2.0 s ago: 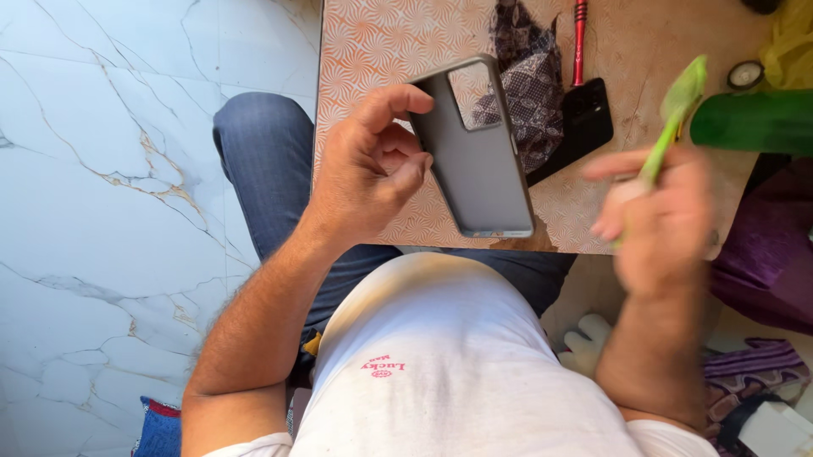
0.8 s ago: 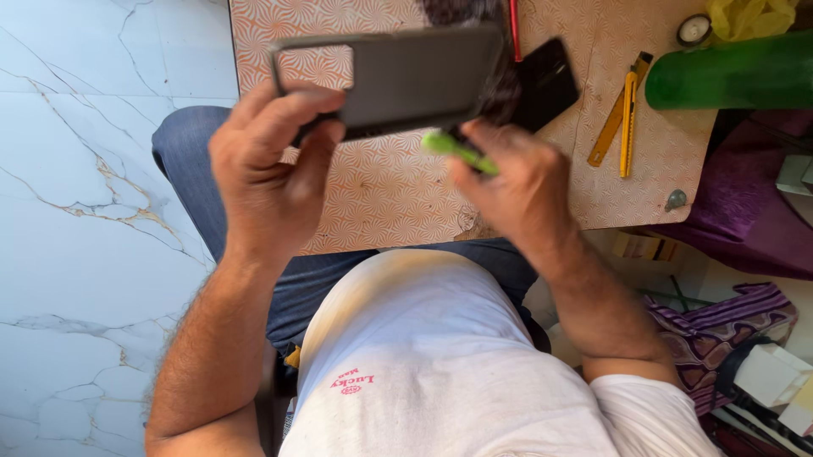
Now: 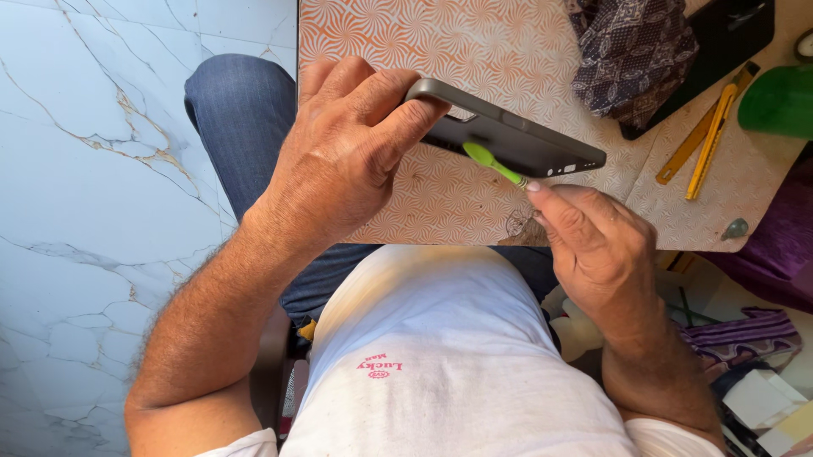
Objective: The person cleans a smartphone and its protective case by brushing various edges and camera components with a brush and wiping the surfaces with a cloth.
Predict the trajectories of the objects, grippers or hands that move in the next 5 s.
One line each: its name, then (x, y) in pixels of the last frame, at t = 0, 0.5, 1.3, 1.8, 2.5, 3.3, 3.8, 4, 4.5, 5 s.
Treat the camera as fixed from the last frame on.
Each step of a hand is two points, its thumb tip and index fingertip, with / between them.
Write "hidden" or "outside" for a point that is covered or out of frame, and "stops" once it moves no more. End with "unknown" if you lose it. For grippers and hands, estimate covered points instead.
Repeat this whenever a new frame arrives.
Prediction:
dark gray phone case: (506, 133) (508, 128) (513, 124) (511, 115) (512, 116) (509, 121) (506, 119) (510, 124) (506, 120) (489, 123)
green toothbrush: (526, 184) (495, 167) (505, 163) (493, 152) (498, 150) (485, 152) (484, 153) (501, 156) (492, 157) (523, 176)
left hand: (399, 134)/(442, 102) (404, 131)/(432, 106) (415, 133)/(427, 113) (402, 133)/(429, 105) (410, 129)/(432, 99) (414, 130)/(432, 103) (411, 132)/(432, 105) (411, 135)/(431, 108) (406, 132)/(422, 105) (395, 129)/(414, 111)
right hand: (534, 209)/(533, 184) (518, 195)/(508, 176) (530, 195)/(509, 170) (532, 187)/(511, 167) (524, 183)/(507, 162) (517, 185)/(501, 163) (512, 187)/(498, 165) (520, 186)/(505, 164) (517, 187)/(498, 164) (546, 199)/(524, 185)

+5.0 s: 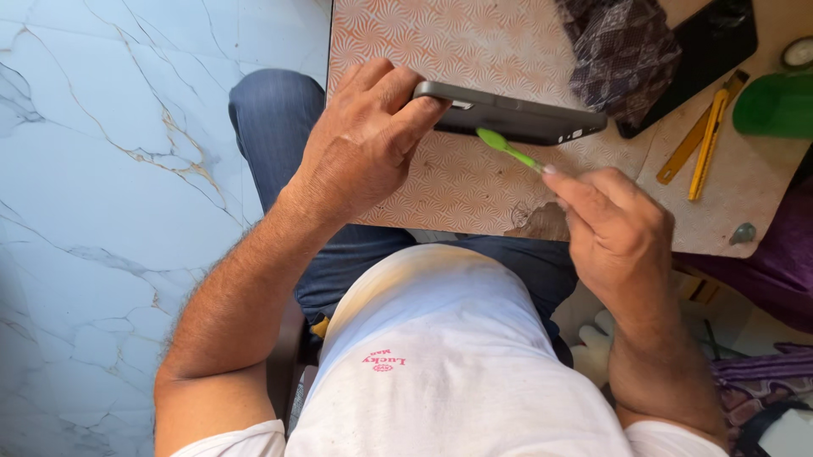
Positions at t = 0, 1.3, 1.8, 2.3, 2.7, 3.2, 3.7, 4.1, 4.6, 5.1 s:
dark gray phone case: (508, 117) (512, 121) (510, 124) (501, 129) (503, 119) (498, 99) (507, 99) (504, 90) stops
green toothbrush: (540, 168) (520, 158) (516, 163) (495, 160) (531, 181) (532, 181) (533, 179) (559, 172) (524, 161) (509, 155)
left hand: (423, 124)/(441, 105) (421, 122)/(436, 115) (417, 126)/(436, 117) (425, 123)/(432, 121) (410, 122)/(416, 122) (398, 118)/(417, 102) (415, 127)/(439, 88) (410, 129)/(439, 77) (421, 123)/(443, 87) (425, 121)/(440, 93)
right hand: (561, 191)/(541, 175) (546, 175)/(520, 162) (563, 188)/(532, 172) (518, 185)/(501, 163) (546, 197)/(538, 181) (548, 201)/(541, 180) (547, 202)/(544, 179) (567, 190)/(569, 168) (556, 176)/(533, 158) (562, 176)/(529, 154)

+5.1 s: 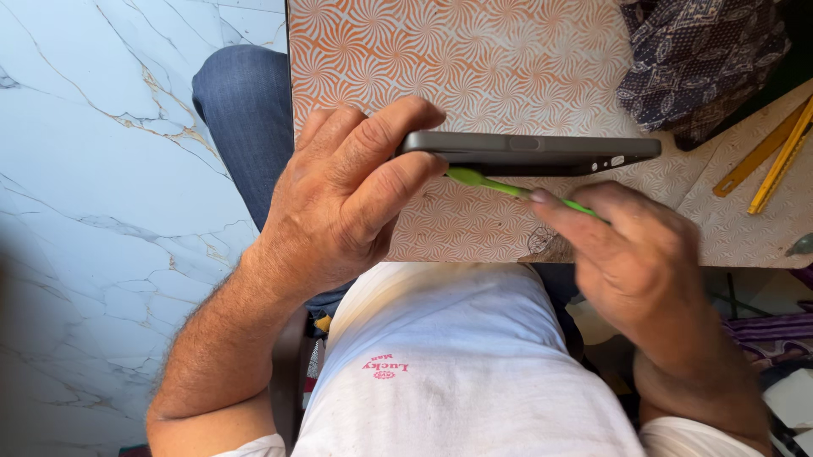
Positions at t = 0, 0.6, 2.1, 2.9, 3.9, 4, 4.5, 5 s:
dark gray phone case: (527, 152) (525, 143) (563, 232) (581, 250) (698, 303) (694, 307) (705, 294) (654, 249)
green toothbrush: (526, 193) (576, 226) (722, 158) outside outside outside outside outside
left hand: (416, 177)/(435, 155) (420, 207)/(438, 184) (423, 277)/(402, 269) (412, 254)/(411, 251) (562, 259)/(555, 214) (563, 259)/(557, 216) (559, 252)/(556, 211) (516, 243)/(496, 211)
right hand: (590, 226)/(552, 202) (588, 241)/(593, 209) (643, 210)/(681, 130) (656, 251)/(716, 227) (720, 354)/(807, 377) (719, 355)/(804, 382) (721, 342)/outside (732, 331)/(726, 287)

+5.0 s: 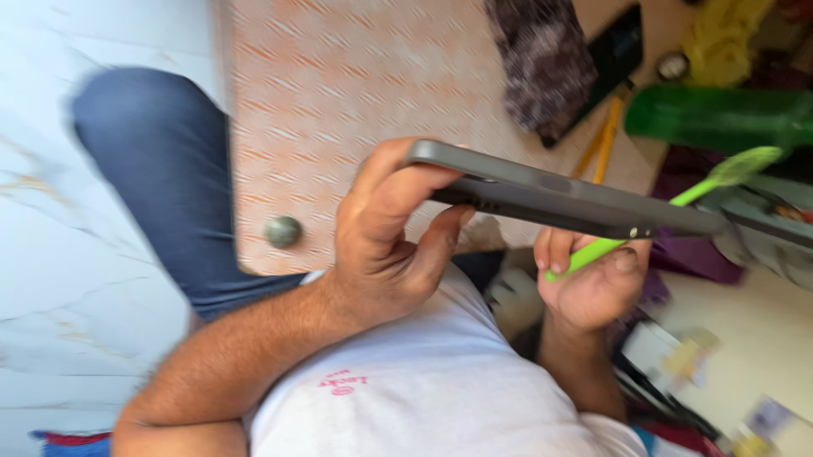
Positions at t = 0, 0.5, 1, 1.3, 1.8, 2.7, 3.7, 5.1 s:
dark gray phone case: (561, 198) (387, 115) (384, 109) (384, 99) (382, 101) (380, 92) (370, 89) (373, 90)
green toothbrush: (661, 211) (430, 216) (419, 204) (395, 199) (389, 201) (414, 209) (397, 208) (397, 192)
left hand: (460, 208)/(452, 168) (324, 162)/(318, 151) (305, 158)/(308, 156) (316, 153)/(311, 148) (315, 159)/(310, 155) (312, 164)/(314, 158) (308, 164)/(302, 152) (309, 163)/(303, 151)
right hand: (614, 259)/(605, 227) (441, 250)/(439, 212) (429, 242)/(422, 198) (413, 242)/(396, 197) (414, 240)/(393, 197) (423, 237)/(407, 199) (420, 235)/(398, 199) (419, 222)/(399, 190)

